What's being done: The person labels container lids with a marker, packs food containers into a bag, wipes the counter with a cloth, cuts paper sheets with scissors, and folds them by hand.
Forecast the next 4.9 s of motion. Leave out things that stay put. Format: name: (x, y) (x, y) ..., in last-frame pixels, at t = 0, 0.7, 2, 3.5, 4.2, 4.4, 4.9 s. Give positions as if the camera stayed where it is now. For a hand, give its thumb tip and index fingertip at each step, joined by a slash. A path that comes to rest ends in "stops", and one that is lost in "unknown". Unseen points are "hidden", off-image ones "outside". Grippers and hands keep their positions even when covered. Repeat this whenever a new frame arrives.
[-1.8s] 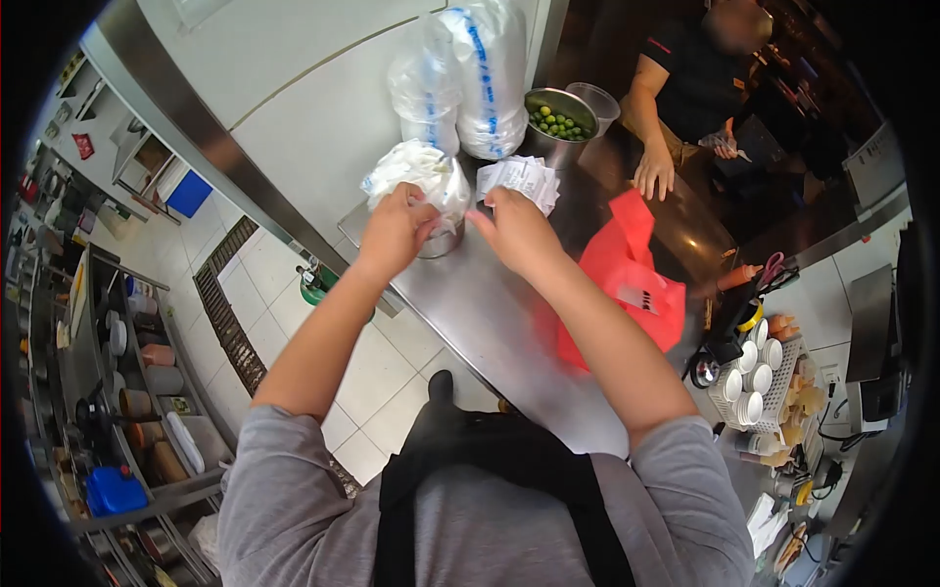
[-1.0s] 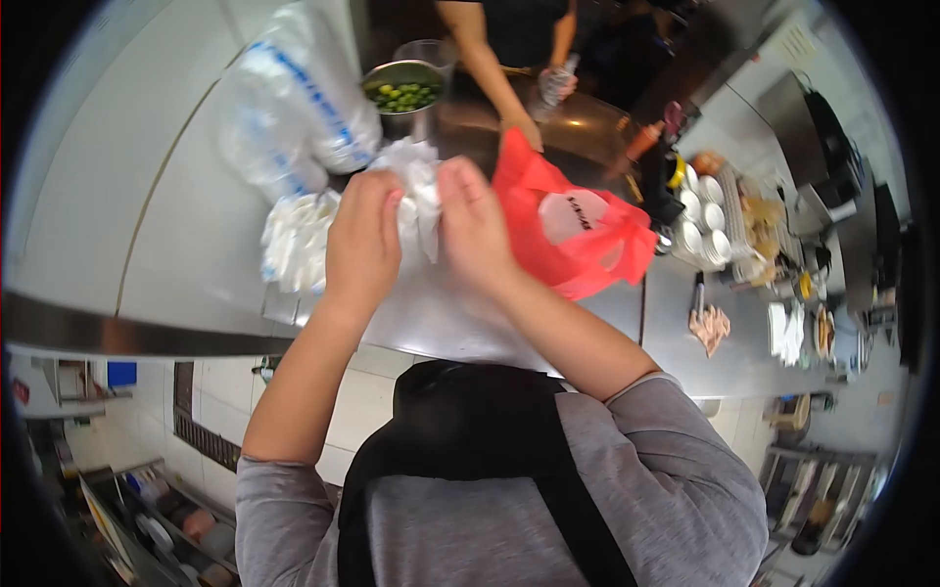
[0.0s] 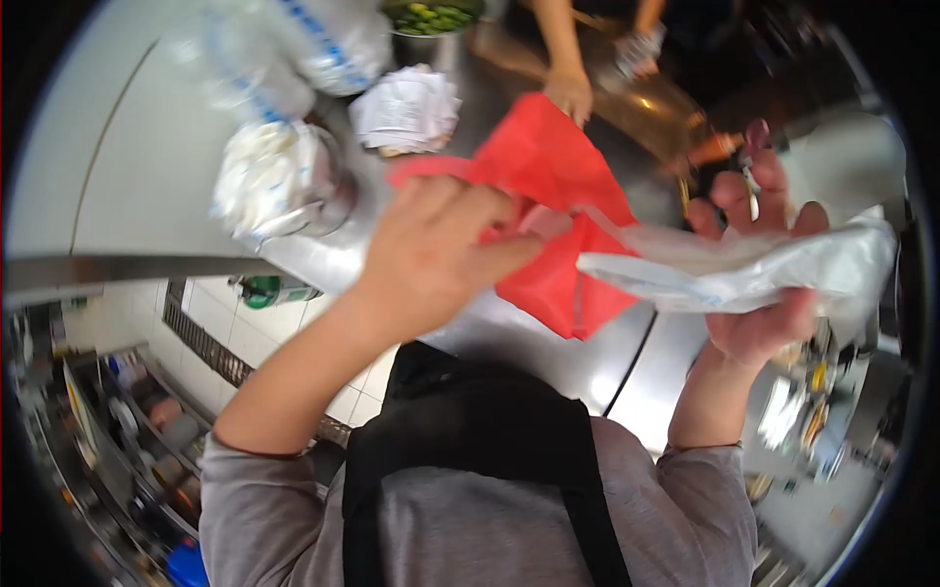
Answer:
red plastic bag with containers: (555, 217) (603, 66) stops
white bowl of noodles: hidden hidden hidden (57, 414) (104, 387) (119, 394) (147, 427)
left hand: (494, 250)/(507, 245) (301, 445)/(298, 440) (316, 369)/(308, 359) (239, 463)/(239, 460) (333, 528)/(333, 528) (353, 530)/(352, 531) (155, 469)/(156, 444)
right hand: (782, 310)/(757, 174) (311, 151)/(340, 117) unknown

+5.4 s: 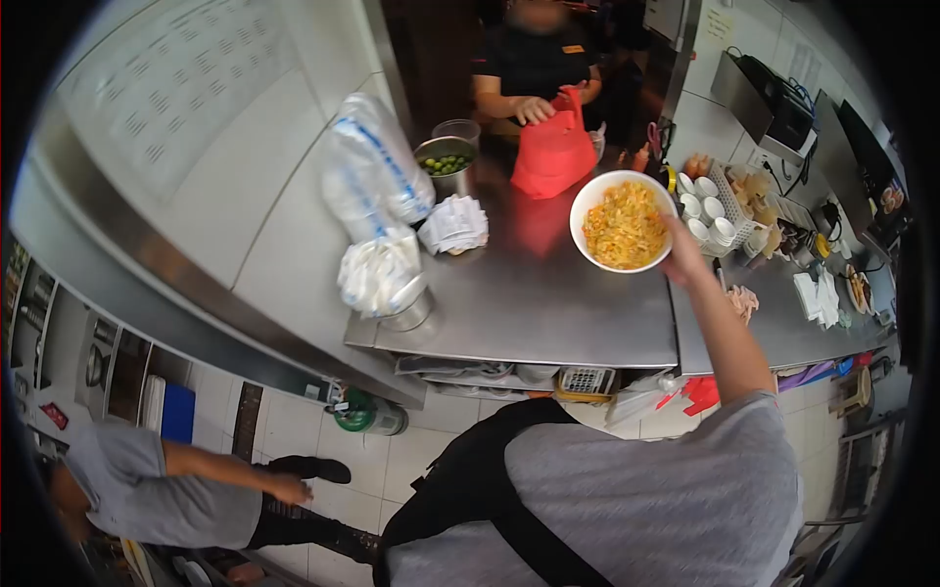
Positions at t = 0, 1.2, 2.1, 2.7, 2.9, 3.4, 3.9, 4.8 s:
white bowl of noodles: (624, 222) (649, 181) (649, 181) (649, 181) (649, 181) (649, 181) (649, 181) hidden
black-handled scissors: hidden hidden hidden hidden hidden (764, 173) (852, 382) (859, 413)
left hand: (381, 505)/(388, 505) (579, 432)/(575, 435) (735, 252)/(731, 238) (666, 138)/(656, 127) (672, 127)/(665, 125) (748, 159)/(742, 154) (844, 423)/(846, 423) (845, 322)/(850, 316)
right hand: (659, 213)/(645, 210) (674, 376)/(669, 375) (753, 420)/(741, 430) (740, 471)/(740, 477) (737, 493)/(737, 498) (783, 415)/(779, 415) (843, 399)/(833, 397) (858, 414)/(854, 410)

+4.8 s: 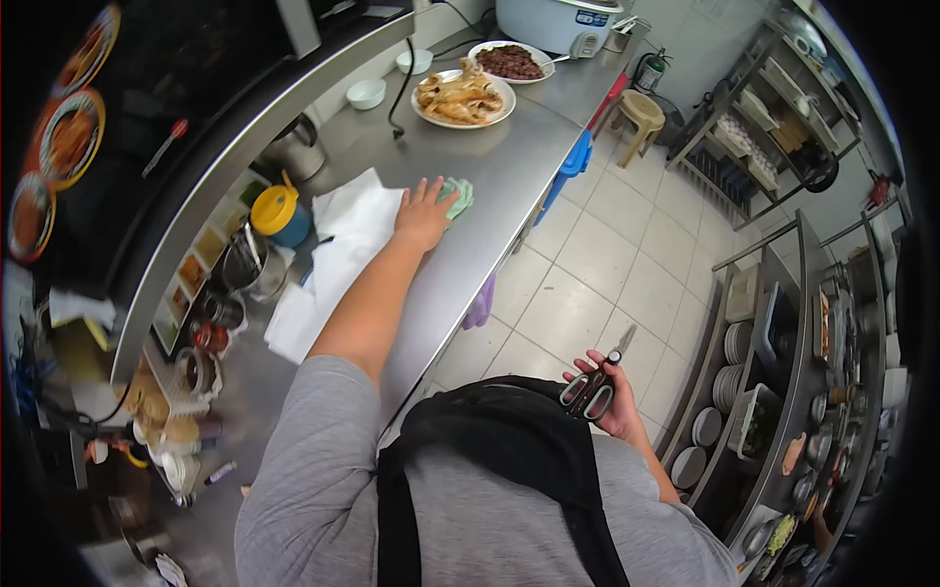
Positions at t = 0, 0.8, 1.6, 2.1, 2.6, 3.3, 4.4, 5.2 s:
black-handled scissors: (599, 379) (660, 247) (648, 257) (590, 263) (492, 221) (475, 194) stops
green cloth: (454, 197) (557, 84) (594, 95) (473, 260) (266, 454) (267, 475) stops
white paper sheet: hidden hidden hidden hidden hidden (362, 272) (387, 269) (384, 299)
left hand: (444, 218)/(450, 189) (570, 92)/(550, 75) (584, 110)/(585, 101) (461, 297)/(457, 268) (290, 475)/(269, 467) (325, 353)/(306, 334) (331, 315)/(337, 309) (380, 321)/(353, 308)
right hand: (606, 362)/(591, 355) (659, 244)/(652, 245) (646, 255)/(639, 256) (582, 269)/(578, 263) (497, 238)/(495, 215) (364, 224)/(358, 196) (370, 250)/(364, 245) (365, 300)/(360, 301)

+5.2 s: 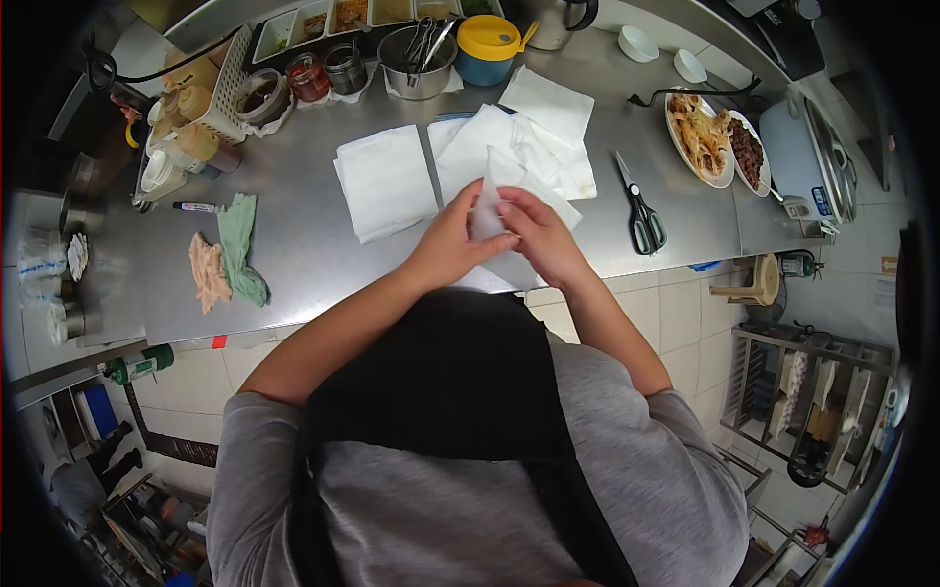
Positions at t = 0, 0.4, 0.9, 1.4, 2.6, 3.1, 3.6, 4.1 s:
loose pile of white paper sheets: (507, 151) (505, 156) (522, 151) (533, 154) stops
white paper sheet: (507, 208) (434, 229) (420, 225) (358, 202) (389, 270) (385, 261) (395, 263) (402, 254)
left hand: (500, 230)/(486, 192) (376, 203)/(372, 188) (352, 202)/(354, 195) (278, 197)/(285, 188) (328, 321)/(334, 310) (302, 238)/(297, 225) (332, 206)/(331, 196) (327, 194)/(329, 187)
right hand: (511, 202)/(500, 195) (513, 155)/(547, 135) (540, 145)/(564, 132) (469, 168)/(481, 130) (460, 307)/(446, 297) (424, 221)/(416, 204) (363, 316)/(356, 279) (364, 296)/(357, 256)

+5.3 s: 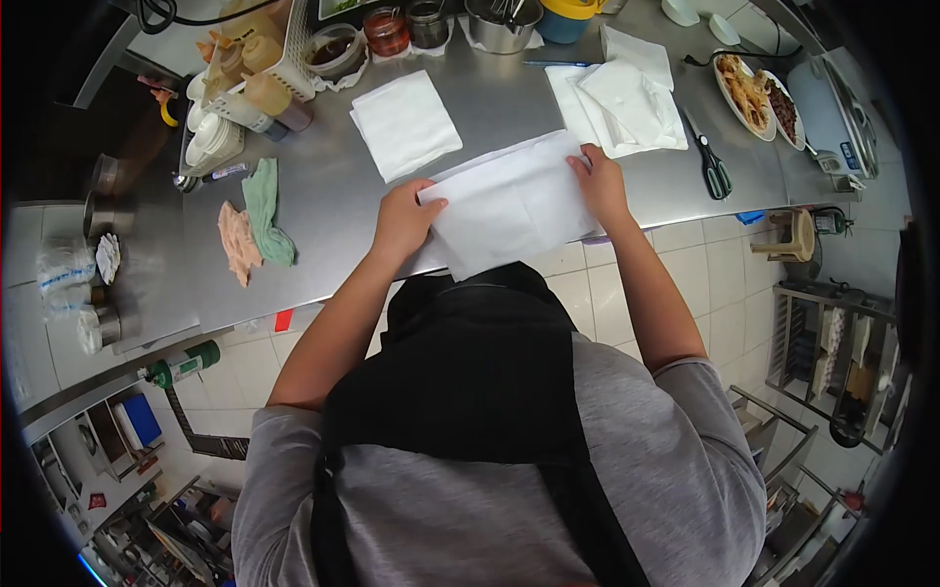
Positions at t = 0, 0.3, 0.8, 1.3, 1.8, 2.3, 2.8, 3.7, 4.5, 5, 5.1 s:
white paper sheet: (511, 207) (505, 203) (511, 202) (507, 214) (503, 227) hidden hidden hidden hidden hidden hidden
white paper sheet: hidden hidden (407, 115) (411, 120) (471, 141) (523, 201) (498, 203) (506, 200) (480, 156) stops
white paper sheet: hidden hidden hidden hidden hidden (407, 125) (407, 125) (408, 113) (484, 225) (503, 215) (511, 217)
left hand: (445, 202)/(437, 191) (438, 194)/(423, 183) (431, 157)/(423, 144) (423, 148)/(423, 142) (448, 167)/(453, 150) (443, 210)/(439, 213) (431, 208)/(413, 205) (435, 155)/(428, 137) (454, 199)/(457, 180) (442, 207)/(434, 203) (449, 229)/(446, 223)
right hand: (570, 157)/(581, 151) (566, 154)/(578, 150) (486, 228)/(472, 191) unknown

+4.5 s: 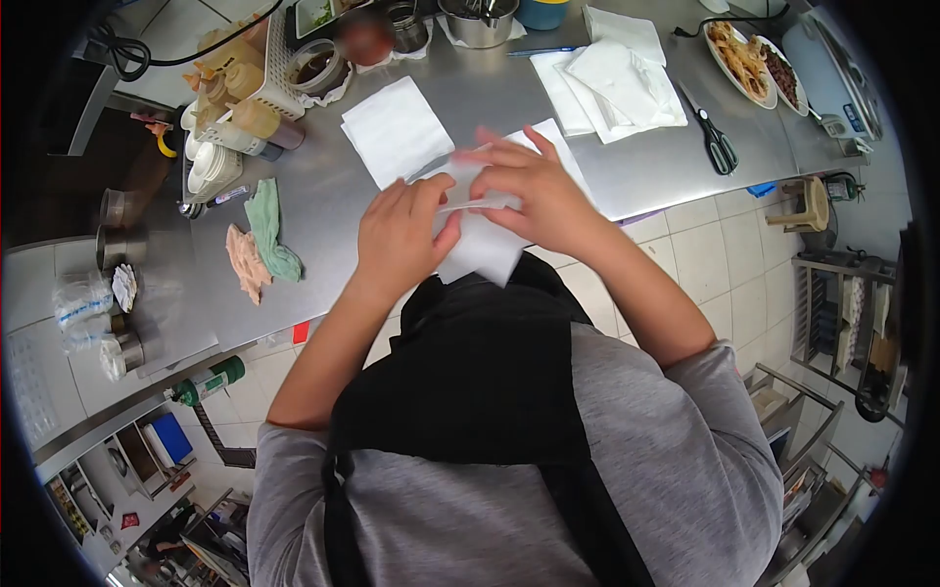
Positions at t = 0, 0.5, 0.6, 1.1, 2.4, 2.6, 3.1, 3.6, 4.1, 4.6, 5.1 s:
white paper sheet: (473, 227) (499, 213) (505, 215) (649, 257) (495, 204) (491, 201) (487, 201) (496, 200) (492, 199) stops
white paper sheet: (397, 131) (397, 131) (397, 131) (397, 131) (397, 131) (397, 131) (397, 131) (397, 131) (397, 131) (387, 130) (378, 122)
left hand: (441, 204)/(442, 185) (436, 211)/(429, 207) (444, 233)/(441, 227) (512, 138)/(517, 134) (427, 209)/(413, 214) (422, 204)/(402, 216) (421, 202)/(397, 213) (417, 171)/(406, 154) (412, 165)/(408, 158) (406, 161)/(408, 158) (401, 166)/(395, 154)
right hand: (489, 207)/(489, 177) (543, 151)/(558, 136) (548, 166)/(555, 151) (719, 227)/(716, 204) (544, 150)/(554, 138) (541, 146)/(558, 127) (539, 151)/(558, 124) (457, 222)/(443, 184) (455, 225)/(440, 185) (455, 226)/(440, 186) (460, 211)/(461, 155)

